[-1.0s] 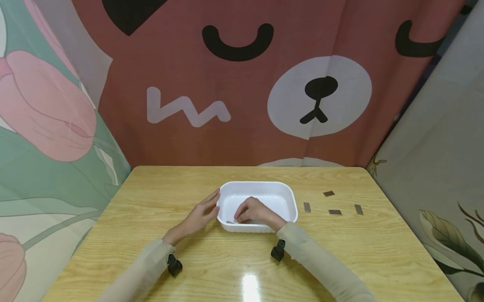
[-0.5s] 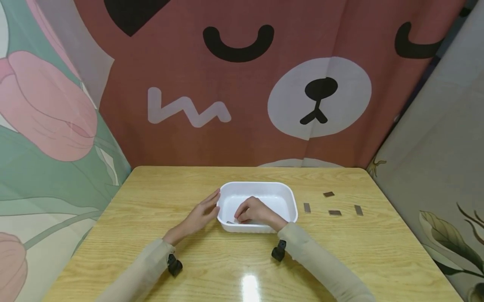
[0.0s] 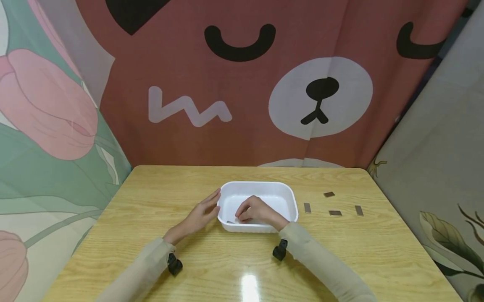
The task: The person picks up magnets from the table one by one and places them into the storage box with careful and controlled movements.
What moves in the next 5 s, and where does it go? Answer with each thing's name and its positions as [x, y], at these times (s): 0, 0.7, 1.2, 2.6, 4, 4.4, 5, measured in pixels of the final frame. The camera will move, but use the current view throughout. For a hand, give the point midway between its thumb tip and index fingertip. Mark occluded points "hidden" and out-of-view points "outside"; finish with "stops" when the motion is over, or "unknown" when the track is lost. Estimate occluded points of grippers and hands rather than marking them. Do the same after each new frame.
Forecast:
right hand: [239, 218] [241, 217] [244, 216] [246, 217] [251, 215] stops

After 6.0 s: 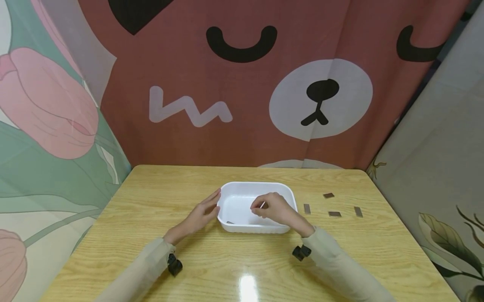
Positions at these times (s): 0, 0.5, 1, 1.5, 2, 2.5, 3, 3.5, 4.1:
right hand: [254, 211] [255, 211] [257, 211] [259, 210] [262, 210] [265, 208] [267, 207] [271, 205] [274, 204]

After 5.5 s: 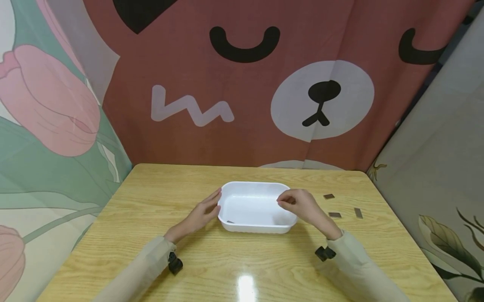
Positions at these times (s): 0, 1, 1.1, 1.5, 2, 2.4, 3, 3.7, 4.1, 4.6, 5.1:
right hand: [280, 204] [285, 205] [286, 204] [289, 203] [291, 203] [293, 202] [295, 202] [299, 201] [300, 201] [303, 202] [304, 202]

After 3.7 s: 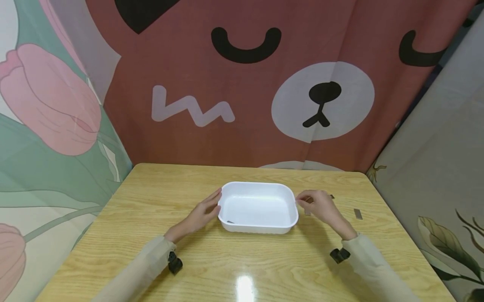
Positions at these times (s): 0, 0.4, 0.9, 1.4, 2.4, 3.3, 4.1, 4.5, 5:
right hand: [299, 201] [301, 202] [304, 202] [304, 203] [307, 206] [310, 209] [311, 214] stops

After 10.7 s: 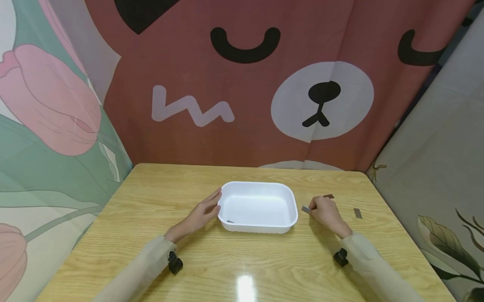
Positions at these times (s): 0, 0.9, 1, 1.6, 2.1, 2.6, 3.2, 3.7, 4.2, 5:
small gray rectangular magnet: [306, 210] [306, 208] [306, 209] [306, 208] [306, 207] [306, 204] [306, 199] [305, 198] [302, 197] [295, 197]
right hand: [313, 212] [313, 211] [313, 211] [313, 210] [313, 208] [313, 205] [312, 201] [312, 200] [308, 200] [302, 200]

